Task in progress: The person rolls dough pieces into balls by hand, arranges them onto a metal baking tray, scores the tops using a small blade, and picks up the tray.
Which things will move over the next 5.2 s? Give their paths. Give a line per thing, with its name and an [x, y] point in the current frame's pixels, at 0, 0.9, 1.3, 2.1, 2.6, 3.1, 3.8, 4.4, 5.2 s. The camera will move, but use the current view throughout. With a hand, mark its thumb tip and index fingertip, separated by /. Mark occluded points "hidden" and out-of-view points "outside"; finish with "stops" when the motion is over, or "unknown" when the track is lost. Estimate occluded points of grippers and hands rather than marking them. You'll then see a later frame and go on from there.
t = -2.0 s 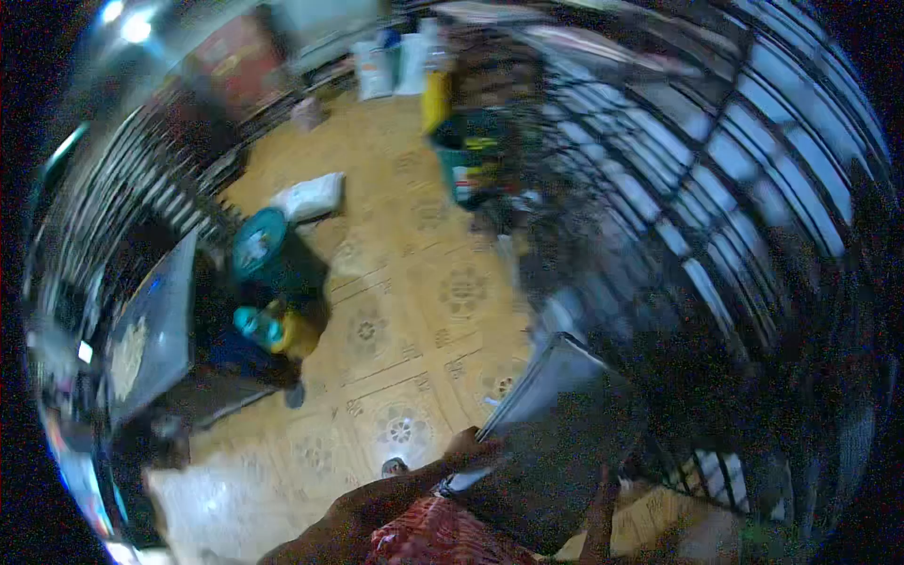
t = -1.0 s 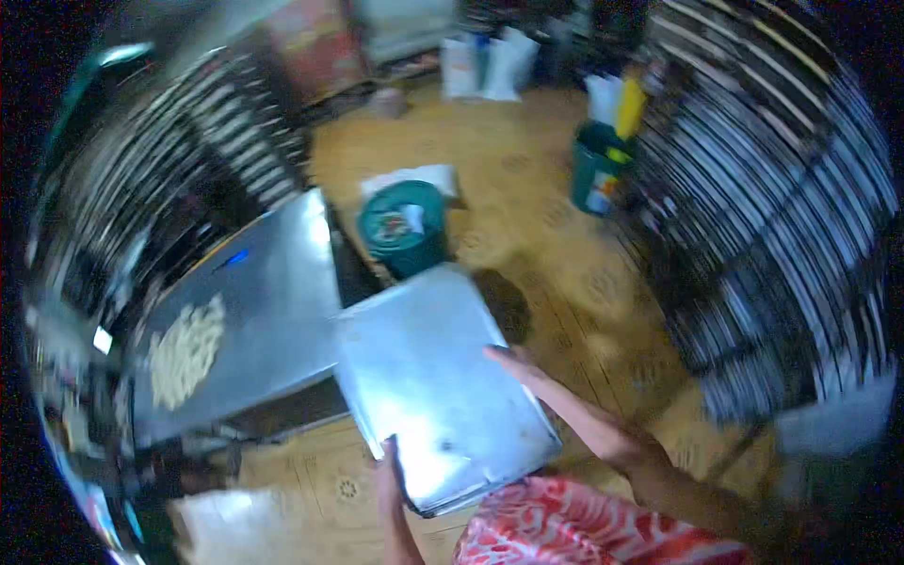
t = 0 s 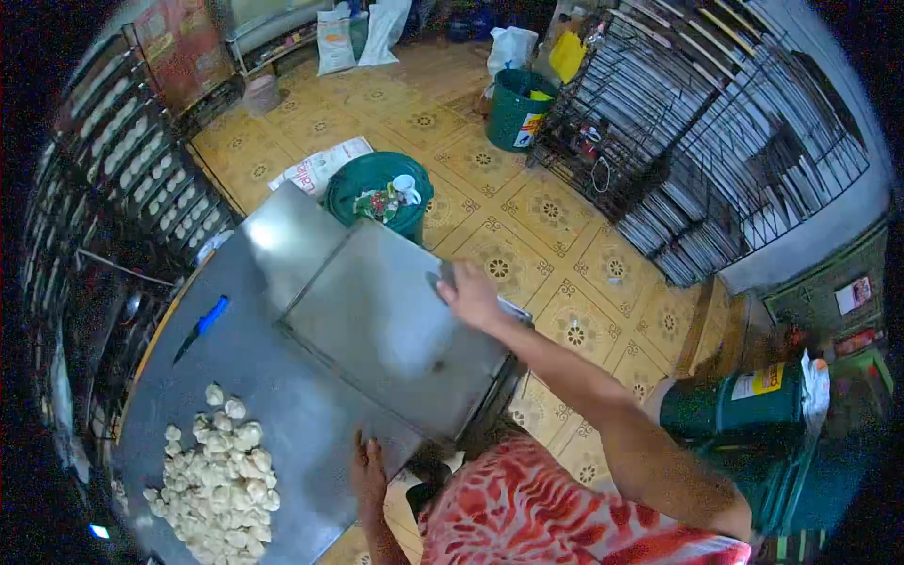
dough ball: [234, 408] [234, 408] [234, 408] [244, 412] [317, 441] [343, 429] [370, 444] [340, 423] [347, 429]
dough ball: hidden hidden hidden [209, 438] [276, 509] [300, 483] [319, 504] [290, 467] [297, 473]
left hand: [369, 447]/[363, 435] [277, 496]/[254, 485] [266, 493]/[253, 486] [213, 435]/[203, 419] [287, 513]/[279, 500] [306, 469]/[295, 462] [317, 487]/[304, 484] [296, 452]/[287, 456] [300, 456]/[293, 460]
right hand: [439, 290]/[454, 269] [346, 482]/[338, 466] [287, 469]/[285, 458] [252, 425]/[249, 413] [312, 443]/[305, 433] [325, 441]/[323, 425] [342, 450]/[346, 439] [323, 432]/[324, 420] [331, 437]/[332, 428]

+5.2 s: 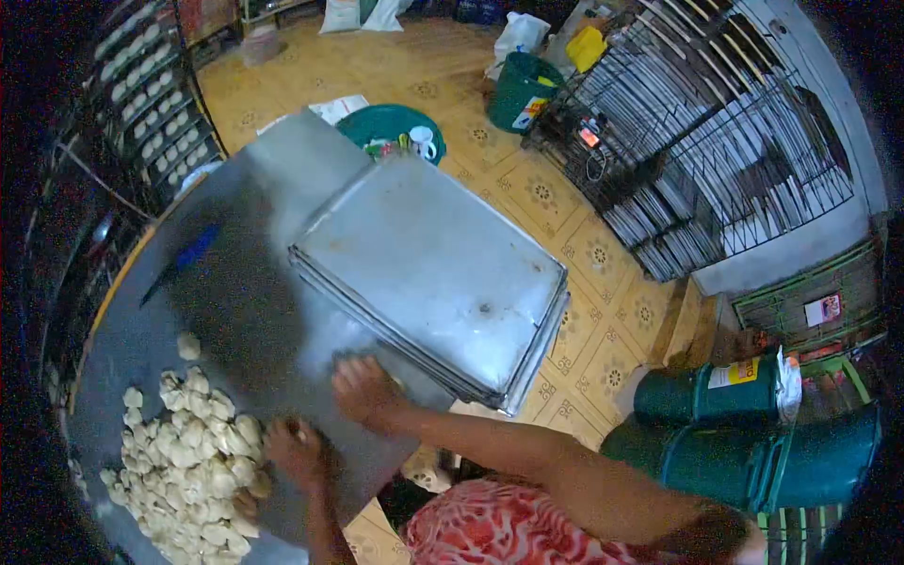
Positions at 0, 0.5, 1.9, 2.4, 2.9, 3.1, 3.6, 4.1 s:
dough ball: [362, 387] [346, 380] [367, 394] [391, 400] [391, 394] [350, 376] [367, 390] [384, 406]
dough ball: [295, 445] [292, 437] [310, 467] [316, 481] [303, 464] [295, 438] [311, 462] [308, 481]
left hand: [300, 423]/[289, 429] [299, 418]/[292, 424] [320, 444]/[309, 452] [317, 454]/[306, 458] [309, 444]/[297, 449] [297, 420]/[290, 425] [313, 441]/[303, 442] [310, 442]/[305, 449]
right hand: [344, 396]/[345, 386] [331, 390]/[335, 381] [346, 395]/[351, 388] [357, 397]/[362, 389] [360, 393]/[366, 384] [334, 382]/[337, 374] [350, 387]/[357, 383] [357, 397]/[366, 393]

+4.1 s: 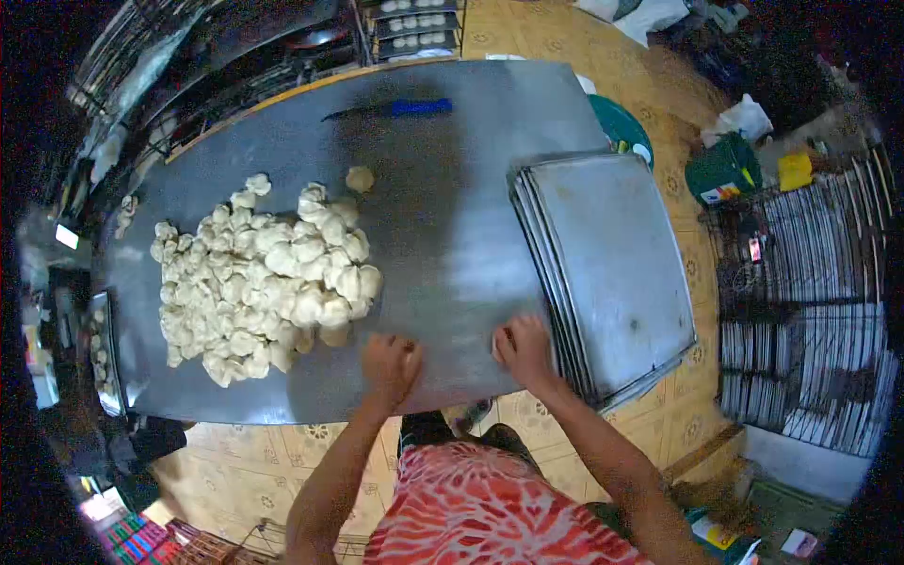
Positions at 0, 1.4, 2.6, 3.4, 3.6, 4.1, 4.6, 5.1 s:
dough ball: [514, 345] [507, 321] [486, 311] [466, 282] [474, 310] [454, 282] [469, 294] [445, 283]
dough ball: [394, 360] [402, 340] [414, 346] [418, 316] [398, 357] [404, 343] [397, 350] [413, 343]
left hand: [425, 330]/[414, 332] [427, 326]/[418, 320] [431, 333]/[423, 330] [432, 314]/[427, 308] [413, 347]/[406, 342] [418, 338]/[409, 328] [413, 348]/[406, 339] [439, 348]/[432, 339]
right hand: [496, 322]/[505, 324] [492, 304]/[500, 308] [470, 297]/[480, 300] [447, 272]/[455, 274] [455, 293]/[462, 295] [431, 268]/[440, 269] [453, 284]/[462, 286] [432, 277]/[439, 277]

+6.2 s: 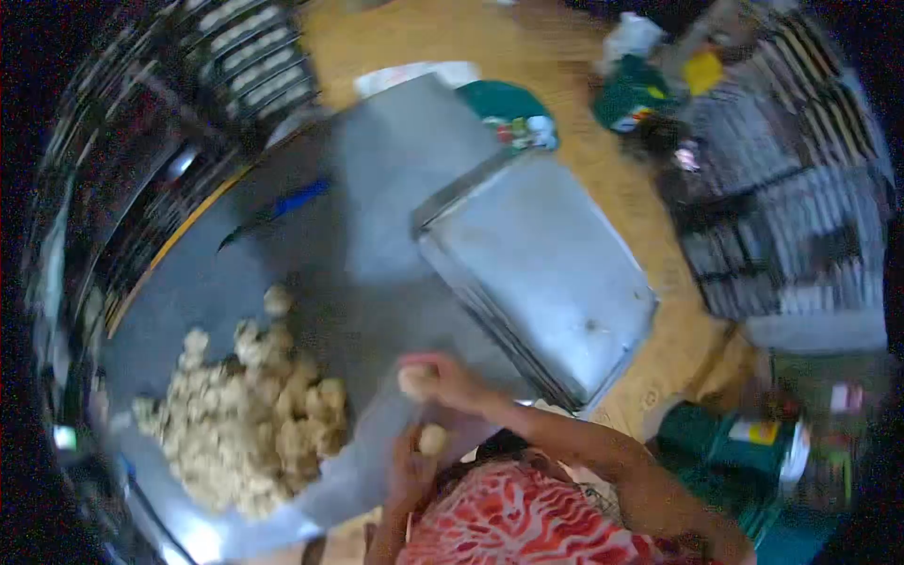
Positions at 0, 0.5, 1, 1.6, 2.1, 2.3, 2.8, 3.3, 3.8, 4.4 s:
dough ball: [417, 380] [557, 302] [549, 187] stops
dough ball: [432, 441] [498, 333] [505, 223] stops
dough ball: [277, 301] [277, 301] [277, 301] [277, 301] [295, 335] [343, 305] [484, 405] [468, 395] [447, 374] [451, 389]
dough ball: hidden hidden hidden [243, 339] [249, 332] [233, 355] [397, 471] [397, 459] [390, 433] [392, 431]
left hand: [437, 450]/[420, 424] [477, 332]/[485, 315] [520, 242]/[500, 212] [257, 356]/[238, 347] [233, 348]/[239, 339] [233, 359]/[236, 345] [411, 456]/[396, 447] [413, 441]/[397, 433] [407, 417]/[389, 415] [400, 412]/[386, 410]
right hand: [416, 381]/[406, 364] [571, 285]/[552, 280] [554, 198]/[557, 172] [280, 313]/[272, 285] [293, 345]/[286, 325] [331, 323]/[332, 300] [472, 420]/[471, 405] [452, 405]/[454, 390] [435, 382]/[435, 364] [435, 397]/[438, 387]

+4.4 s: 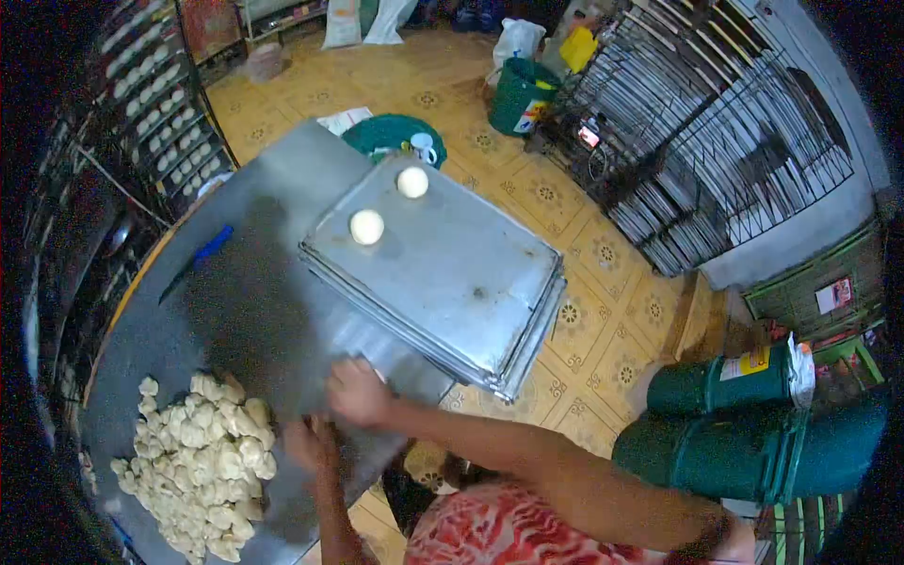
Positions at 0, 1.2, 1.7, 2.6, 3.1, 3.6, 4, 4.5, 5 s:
dough ball: [357, 390] [343, 370] [355, 381] [364, 385] [391, 389] [367, 372] [375, 376] [349, 362] [341, 365]
dough ball: [311, 439] [300, 420] [305, 434] [312, 454] [315, 456] [306, 435] [307, 441] [301, 422] [298, 417]
left hand: [313, 419]/[303, 420] [308, 408]/[292, 405] [313, 421]/[303, 422] [315, 424]/[305, 426] [320, 431]/[311, 432] [317, 421]/[304, 425] [318, 422]/[308, 425] [312, 402]/[302, 407] [307, 401]/[297, 404]
right hand: [339, 397]/[341, 387] [326, 374]/[331, 369] [338, 384]/[342, 377] [343, 386]/[343, 375] [358, 386]/[362, 379] [350, 381]/[354, 375] [350, 379]/[355, 371] [330, 365]/[334, 358] [320, 372]/[327, 365]

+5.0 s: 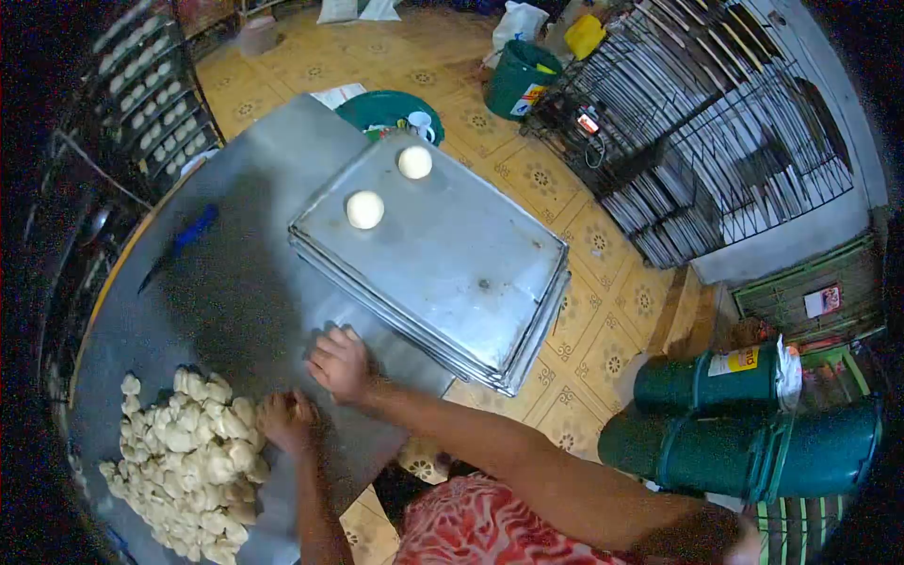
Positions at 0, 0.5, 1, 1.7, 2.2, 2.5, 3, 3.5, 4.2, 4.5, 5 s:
dough ball: [336, 362] [343, 373] [354, 389] [332, 367] [336, 368] [349, 369] [306, 357] [322, 362] [328, 376] [324, 375] [311, 382]
dough ball: [290, 417] [292, 423] [302, 445] [294, 436] [297, 433] [300, 457] [294, 435] [296, 431] [314, 449] [320, 447] [332, 442]
left hand: [299, 399]/[288, 403] [301, 408]/[293, 406] [305, 424]/[295, 426] [302, 414]/[295, 413] [307, 417]/[301, 421] [312, 437]/[303, 437] [302, 423]/[295, 423] [308, 412]/[297, 411] [322, 436]/[311, 430] [331, 432]/[317, 424] [347, 435]/[333, 426]
right hand: [314, 371]/[322, 363] [320, 376]/[327, 368] [331, 392]/[338, 387] [309, 369]/[315, 366] [314, 373]/[320, 367] [326, 373]/[332, 372] [289, 359]/[292, 359] [299, 361]/[308, 360] [301, 383]/[303, 375] [301, 391]/[302, 380] [290, 391]/[288, 377]

